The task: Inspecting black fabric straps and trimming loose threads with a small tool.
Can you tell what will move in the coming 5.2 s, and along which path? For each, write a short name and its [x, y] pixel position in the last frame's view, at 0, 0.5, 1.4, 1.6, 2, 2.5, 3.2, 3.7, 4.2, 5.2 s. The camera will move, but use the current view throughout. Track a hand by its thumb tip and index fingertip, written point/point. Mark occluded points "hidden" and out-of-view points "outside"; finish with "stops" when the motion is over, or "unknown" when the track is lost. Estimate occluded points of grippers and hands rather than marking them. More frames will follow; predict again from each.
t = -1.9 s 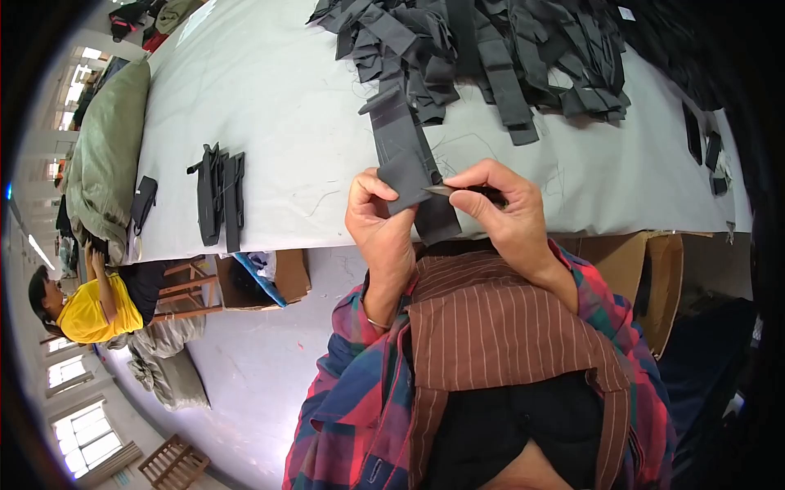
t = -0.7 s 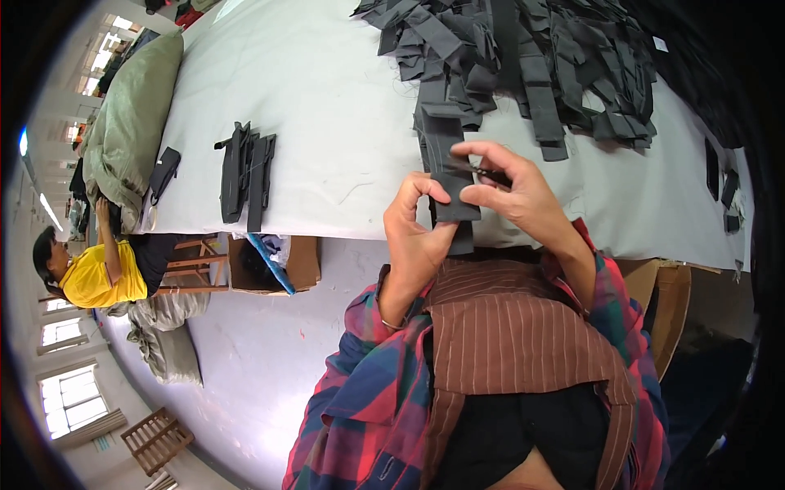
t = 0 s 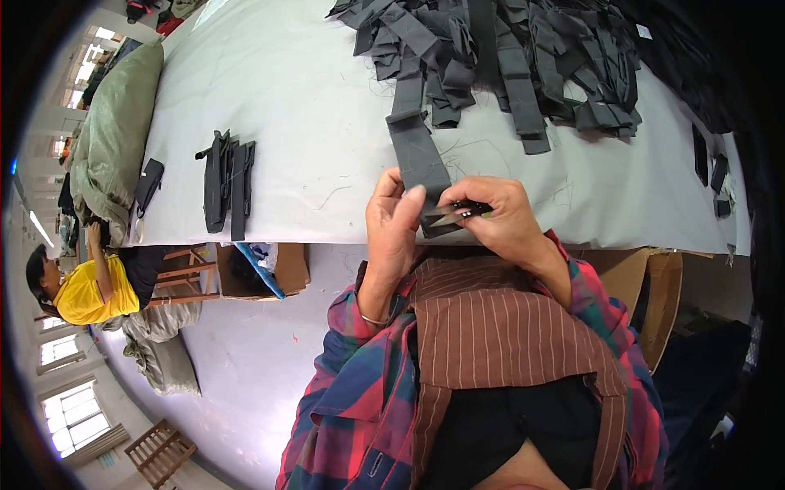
black thread snips with neon cord: [459, 211] [469, 172] [481, 182] [483, 177] [475, 184] [480, 182] [473, 181] [490, 175] [484, 160] [539, 177]
black fabric strap: [423, 169] [432, 176] [442, 185] [443, 184] [449, 193] [454, 189] [455, 185] [453, 181] [464, 189] [445, 180]
left hand: [411, 187]/[415, 167] [433, 206]/[429, 178] [433, 214]/[436, 186] [437, 217]/[441, 187] [441, 221]/[447, 193] [443, 217]/[452, 189] [447, 210]/[452, 184] [446, 209]/[451, 181] [453, 216]/[459, 188] [436, 222]/[443, 190]
right hand: [450, 215]/[445, 200] [465, 179]/[465, 164] [475, 187]/[481, 175] [474, 187]/[481, 174] [465, 192]/[471, 177] [481, 188]/[473, 174] [468, 186]/[474, 175] [489, 180]/[488, 162] [488, 177]/[468, 164] [516, 167]/[520, 150]

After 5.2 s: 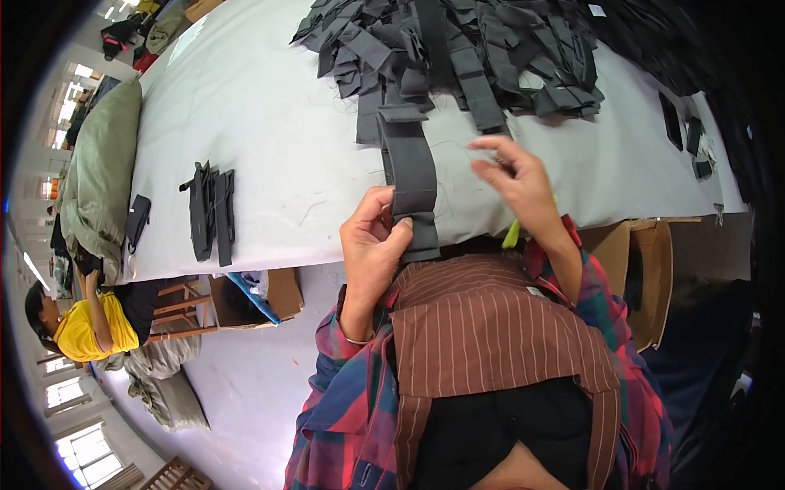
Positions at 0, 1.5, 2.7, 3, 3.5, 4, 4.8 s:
black thread snips with neon cord: [505, 167] [457, 181] [458, 192] [510, 158] [469, 196] [462, 197] [454, 194]
black fabric strap: [412, 181] [410, 186] [416, 199] [422, 199] stops
left hand: [408, 223]/[411, 191] [409, 160]/[393, 151] [410, 174]/[403, 163] [418, 174]/[407, 167] unknown
right hand: [481, 160]/[483, 144] [446, 188]/[450, 189] [452, 201]/[451, 193] [503, 161]/[501, 151] [472, 199]/[468, 189] [470, 200]/[469, 194] [471, 192]/[464, 194]

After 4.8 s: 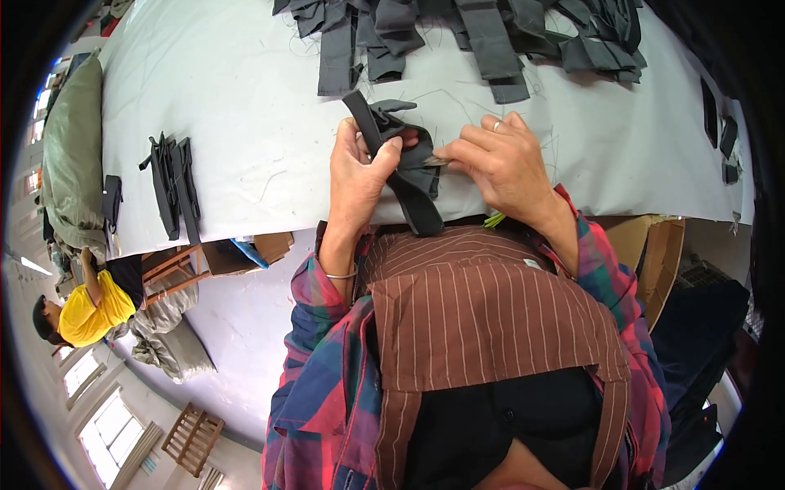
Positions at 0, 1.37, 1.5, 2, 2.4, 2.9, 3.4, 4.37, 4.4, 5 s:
black thread snips with neon cord: [442, 159] [458, 145] [448, 173] [484, 149] [456, 102] [440, 150] [467, 124] [469, 128] stops
black fabric strap: [404, 165] [390, 170] [387, 170] [356, 172] [311, 195] [177, 184] [173, 163] [164, 173] [162, 174] [162, 184]
left hand: [399, 138]/[386, 123] [385, 142]/[376, 125] [379, 143]/[371, 126] [334, 143]/[327, 121] [282, 164]/[302, 149] [169, 170]/[145, 164] [180, 168]/[161, 154] [178, 188]/[177, 187] [174, 191]/[173, 190] [182, 185]/[178, 176]
right hand: [464, 159]/[454, 160] [445, 161]/[438, 138] [440, 179]/[426, 154] [449, 148]/[454, 174] [430, 103]/[417, 84] [408, 152]/[418, 189] [442, 115]/[439, 150] [438, 124]/[431, 151] stops

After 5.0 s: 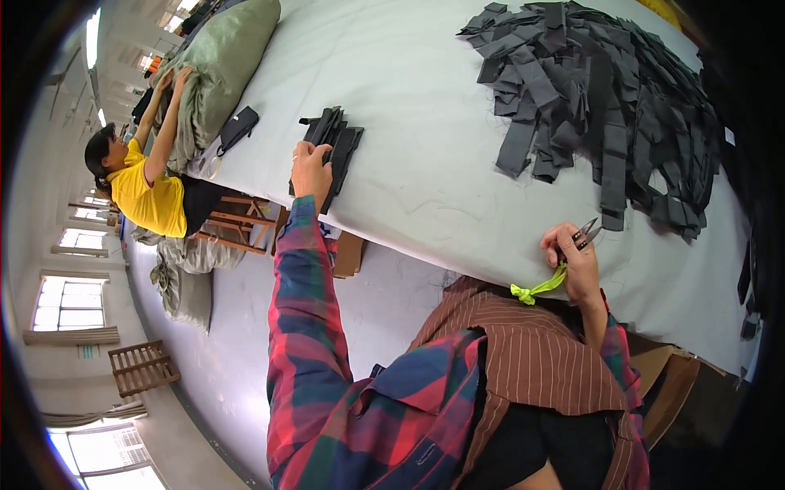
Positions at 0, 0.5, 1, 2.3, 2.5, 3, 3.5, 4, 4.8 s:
black thread snips with neon cord: [579, 240] [578, 240] [566, 245] [567, 257] [576, 225] [510, 170] [533, 193] [565, 217] [588, 217]
black fabric strap: [516, 146] [516, 146] [516, 146] [489, 137] [462, 186] [463, 220] [461, 238] [506, 262] [521, 275]
black fabric strap: hidden hidden hidden [548, 111] [512, 112] [486, 142] stops
left hand: [327, 159]/[330, 150] [316, 170]/[318, 170] [466, 151]/[470, 144] [511, 107]/[506, 90] [468, 151]/[466, 136] [444, 179]/[462, 173] [428, 188]/[486, 188] [515, 254]/[511, 225] [529, 295]/[533, 235]
right hand: [561, 227]/[548, 242] [558, 228]/[545, 241] [544, 236]/[534, 249] [552, 248]/[545, 246] [563, 230]/[565, 211] [508, 176]/[508, 162] [515, 200]/[515, 179] [546, 216]/[535, 204] [564, 219]/[551, 205]

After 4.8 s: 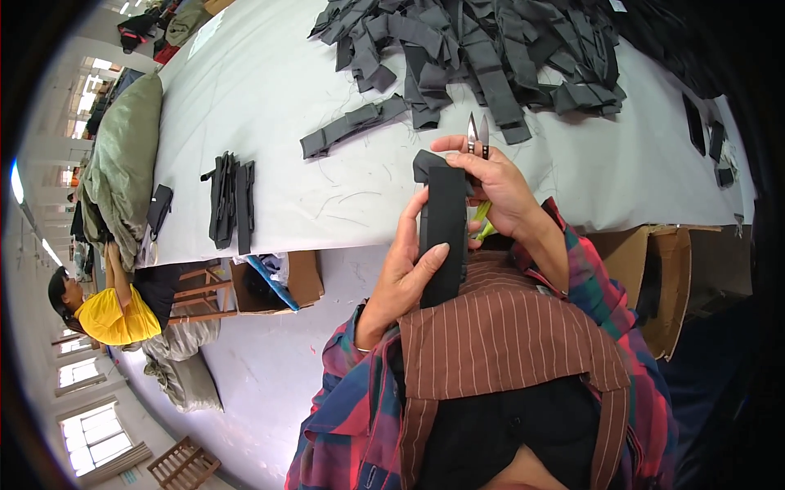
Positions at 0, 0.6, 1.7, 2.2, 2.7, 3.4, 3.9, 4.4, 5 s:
black thread snips with neon cord: [478, 141] [478, 157] [488, 148] [453, 160] [426, 165] [448, 130] [456, 124] [458, 124] [438, 131]
black fabric strap: [443, 228] [417, 216] [385, 149] [378, 148] [398, 151] [410, 166] [413, 170] [418, 176] [430, 181]
left hand: [446, 243]/[427, 184] [412, 204]/[399, 168] [430, 180]/[406, 137] [371, 161]/[399, 161] [405, 175]/[419, 168] [426, 192]/[432, 166] [429, 201]/[437, 172] [426, 206]/[439, 179] [440, 215]/[450, 195]
right hand: [453, 154]/[436, 148] [462, 172]/[459, 147] [468, 150]/[461, 160] [438, 173]/[433, 151] [421, 167]/[422, 162] [447, 135]/[448, 122] [452, 128]/[454, 116] [455, 126]/[459, 115] [433, 131]/[442, 127]

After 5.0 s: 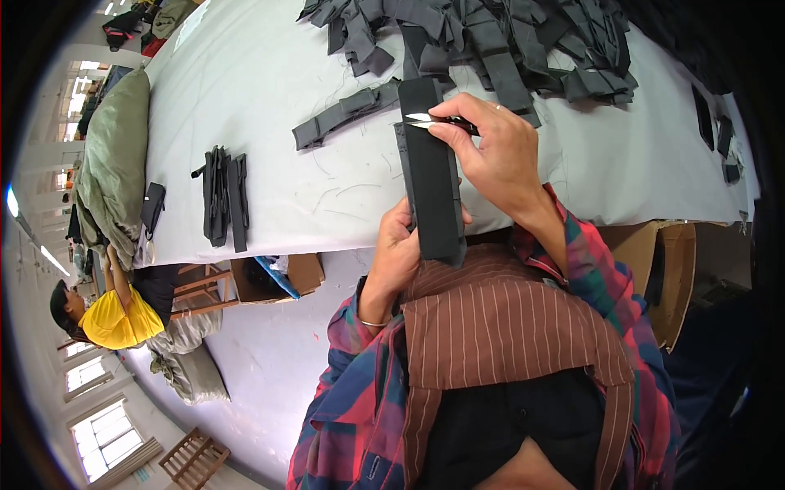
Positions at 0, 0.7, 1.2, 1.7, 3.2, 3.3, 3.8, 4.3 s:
black thread snips with neon cord: [442, 122] [454, 166] [457, 163] [454, 164] [441, 202] [436, 214] [466, 143] [474, 108]
black fabric strap: [432, 174] [387, 161] [395, 159] [392, 157] [392, 156] [393, 156] [428, 176] [436, 169]
left hand: [444, 213]/[454, 190] [394, 184]/[409, 154] [404, 184]/[416, 153] [404, 184]/[416, 153] [418, 187]/[414, 155] [419, 186]/[416, 156] [448, 202]/[444, 172] [436, 193]/[413, 158]
right hand: [436, 123]/[446, 118] [441, 178]/[447, 160] [447, 175]/[453, 156] [447, 175]/[451, 158] [443, 210]/[443, 191] [439, 220]/[435, 199] [453, 157]/[452, 147] [447, 124]/[447, 130]

